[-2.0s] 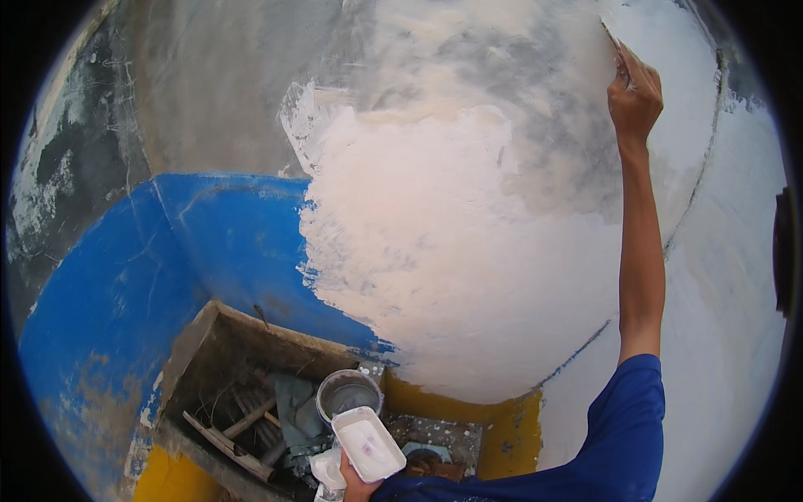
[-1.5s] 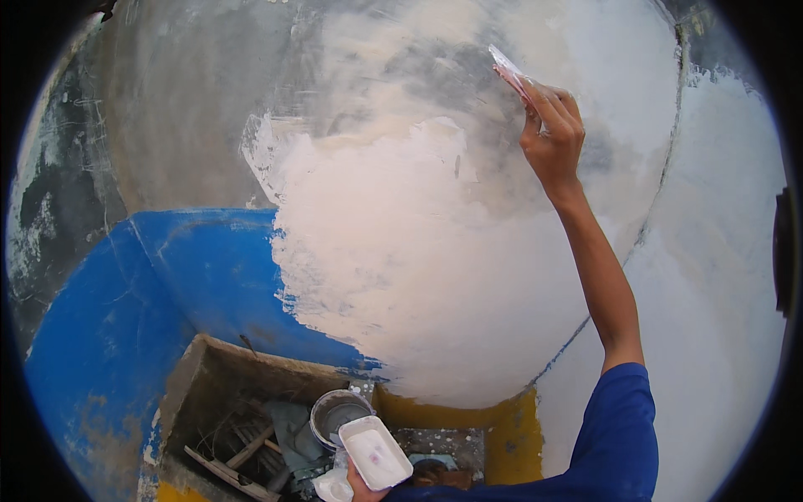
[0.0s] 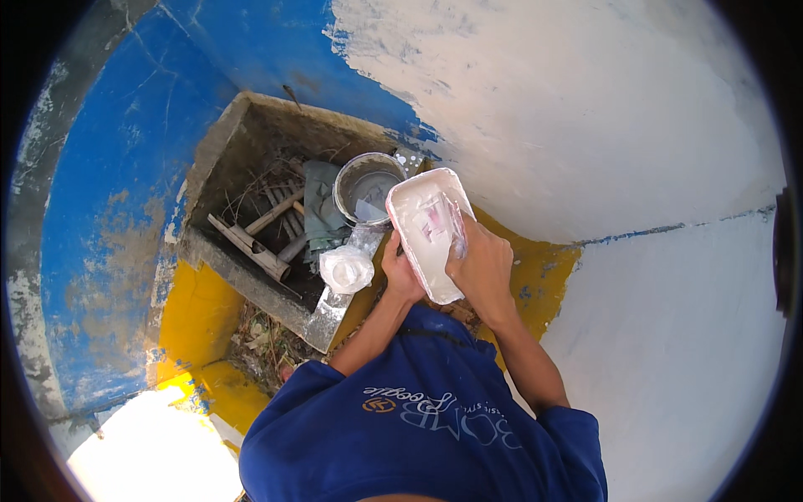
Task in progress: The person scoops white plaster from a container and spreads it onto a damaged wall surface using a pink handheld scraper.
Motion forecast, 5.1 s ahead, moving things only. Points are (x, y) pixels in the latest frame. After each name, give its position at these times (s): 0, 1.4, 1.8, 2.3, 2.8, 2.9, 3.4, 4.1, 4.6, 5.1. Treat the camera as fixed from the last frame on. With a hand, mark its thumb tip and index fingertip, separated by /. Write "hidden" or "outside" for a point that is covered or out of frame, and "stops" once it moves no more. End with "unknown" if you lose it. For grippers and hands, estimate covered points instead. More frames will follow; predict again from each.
pink handheld scraper: (453, 223) (436, 228) (433, 222) (431, 223) (425, 225) (432, 217) (452, 220) (435, 224) (430, 220) (421, 219)
left hand: (394, 231)/(427, 214) (398, 218)/(432, 199) (398, 219)/(429, 199) (396, 218)/(425, 199) (394, 218)/(425, 199) (395, 218)/(426, 198) (401, 216)/(434, 200) (403, 220)/(436, 203) (397, 214)/(429, 197) (393, 214)/(424, 195)
right hand: (454, 250)/(457, 211) (448, 249)/(449, 216) (445, 246)/(452, 207) (440, 238)/(449, 207) (435, 242)/(443, 209) (436, 238)/(444, 205) (460, 233)/(461, 199) (448, 245)/(451, 211) (440, 239)/(446, 206) (430, 240)/(438, 205)

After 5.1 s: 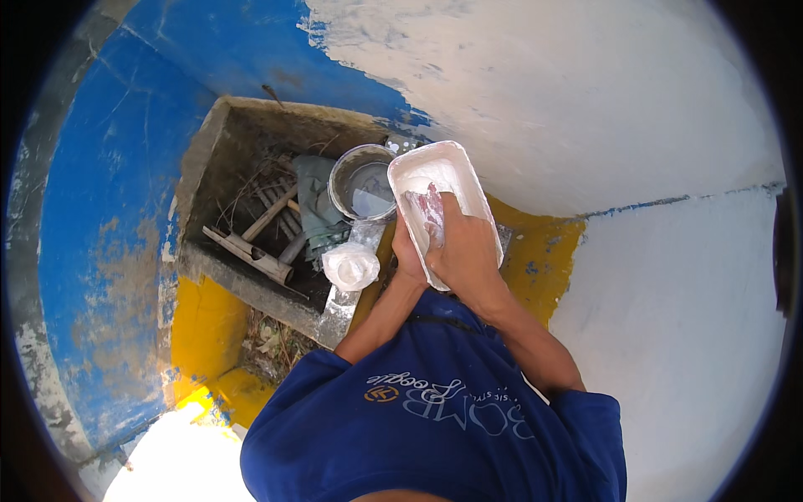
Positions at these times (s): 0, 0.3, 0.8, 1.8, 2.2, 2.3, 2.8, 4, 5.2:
pink handheld scraper: (427, 213) (427, 209) (431, 217) (429, 198) (439, 215) (426, 217) (422, 214) (428, 206) (432, 193)
right hand: (439, 234)/(444, 197) (440, 228)/(443, 190) (445, 241)/(442, 201) (438, 219)/(446, 181) (444, 229)/(442, 193) (440, 233)/(437, 196) (438, 232)/(436, 196) (437, 227)/(441, 194) (441, 208)/(431, 173)

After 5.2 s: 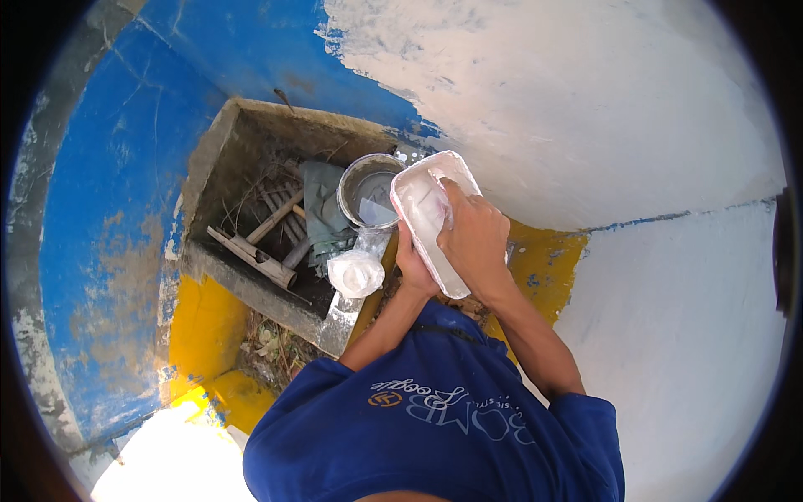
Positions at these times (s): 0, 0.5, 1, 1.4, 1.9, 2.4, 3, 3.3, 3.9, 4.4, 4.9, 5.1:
pink handheld scraper: (442, 205) (419, 222) (432, 229) (444, 220) (453, 216) (445, 215) (434, 222) (434, 216) (431, 216) (440, 219) (432, 213) (435, 209)
right hand: (450, 219)/(441, 185) (437, 226)/(426, 196) (450, 243)/(434, 208) (454, 235)/(444, 201) (462, 236)/(454, 204) (454, 236)/(454, 199) (448, 247)/(445, 201) (448, 245)/(447, 197) (441, 235)/(446, 196) (451, 238)/(450, 199) (444, 232)/(445, 197) (446, 234)/(446, 194)

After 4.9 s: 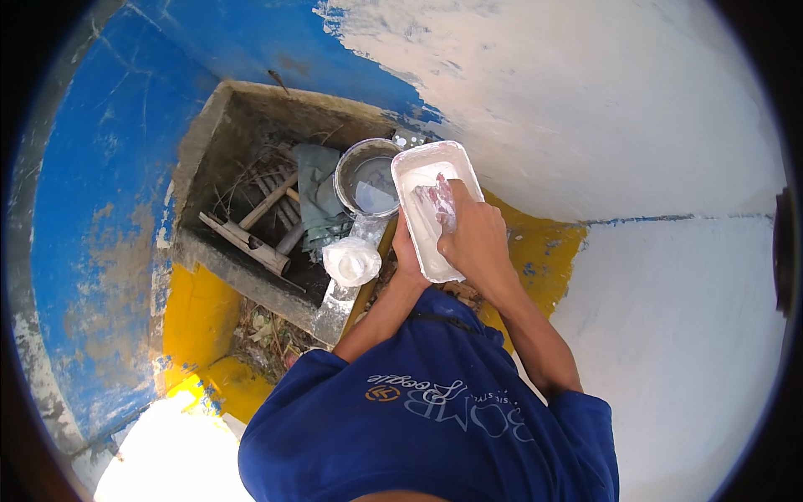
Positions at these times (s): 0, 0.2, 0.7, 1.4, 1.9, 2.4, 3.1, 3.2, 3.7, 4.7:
pink handheld scraper: (435, 205) (439, 200) (451, 186) (441, 198) (443, 198) (439, 196) (450, 186) (433, 207) (432, 199) (433, 195)
right hand: (448, 226)/(450, 188) (450, 227)/(451, 185) (459, 212)/(459, 170) (451, 223)/(451, 182) (452, 221)/(452, 184) (450, 219)/(450, 180) (454, 214)/(455, 171) (451, 223)/(447, 182) (446, 224)/(443, 187) (443, 219)/(440, 177)

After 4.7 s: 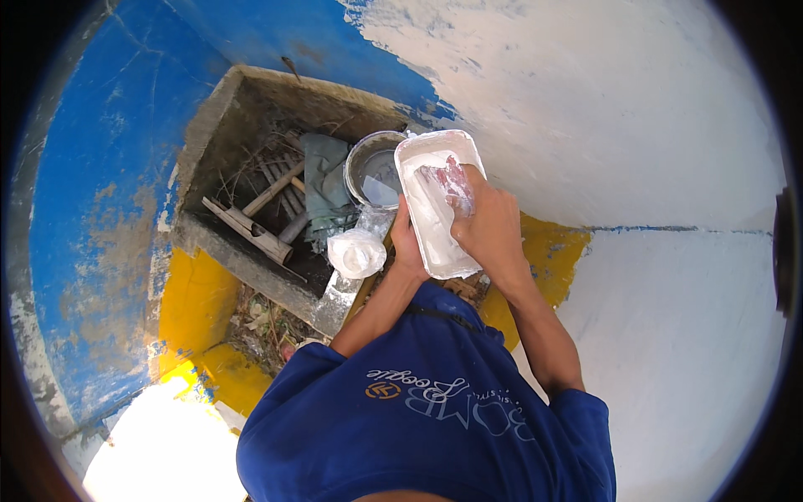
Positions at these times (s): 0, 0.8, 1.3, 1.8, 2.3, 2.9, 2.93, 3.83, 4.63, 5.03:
pink handheld scraper: (447, 190) (444, 195) (443, 194) (441, 190) (461, 172) (448, 181) (446, 184) (443, 189) (446, 185) (453, 174)
right hand: (456, 215)/(455, 173) (458, 212)/(459, 176) (457, 212)/(457, 178) (456, 206)/(456, 170) (464, 196)/(464, 161) (457, 201)/(453, 162) (455, 205)/(449, 167) (454, 210)/(456, 176) (455, 204)/(458, 169) (458, 198)/(462, 160)

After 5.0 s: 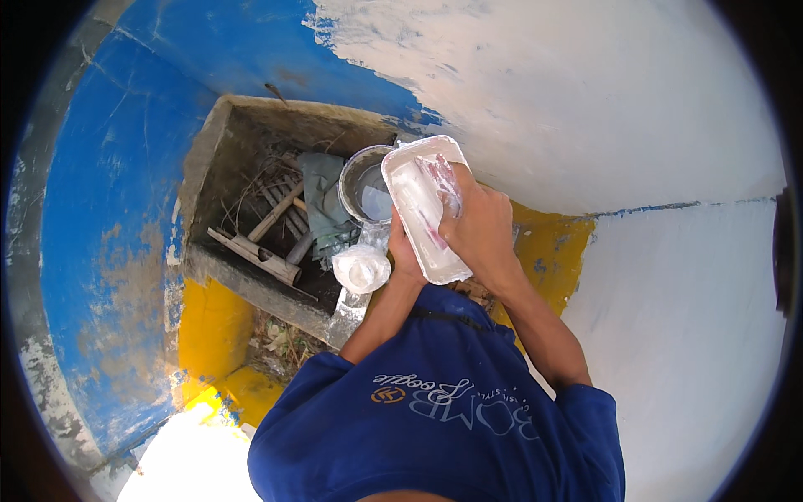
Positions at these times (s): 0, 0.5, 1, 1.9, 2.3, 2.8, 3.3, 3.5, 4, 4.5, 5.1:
white rectangular plaster container: (433, 210) (431, 213) (436, 215) (453, 224) (436, 231) (403, 227) (389, 226) (396, 223) (399, 217) (391, 217) (390, 213)
pink handheld scraper: (440, 184) (453, 194) (440, 219) (459, 225) (526, 197) (548, 84) (592, 119) (643, 111) (618, 110) (622, 97) (691, 153)
left hand: (389, 208)/(424, 182) (390, 211)/(423, 185) (389, 213)/(426, 189) (409, 216)/(443, 200) (399, 226)/(432, 206) (376, 221)/(407, 204) (362, 221)/(391, 204) (363, 216)/(393, 196) (371, 214)/(400, 195) (365, 214)/(391, 196) (361, 213)/(389, 195)
right hand: (448, 209)/(447, 170) (459, 220)/(459, 181) (457, 237)/(448, 204) (465, 237)/(466, 218) (534, 198)/(526, 188) (533, 103)/(557, 88) (589, 121)/(584, 118) (633, 117)/(631, 113) (598, 127)/(616, 114) (599, 107)/(626, 94) (672, 148)/(690, 150)

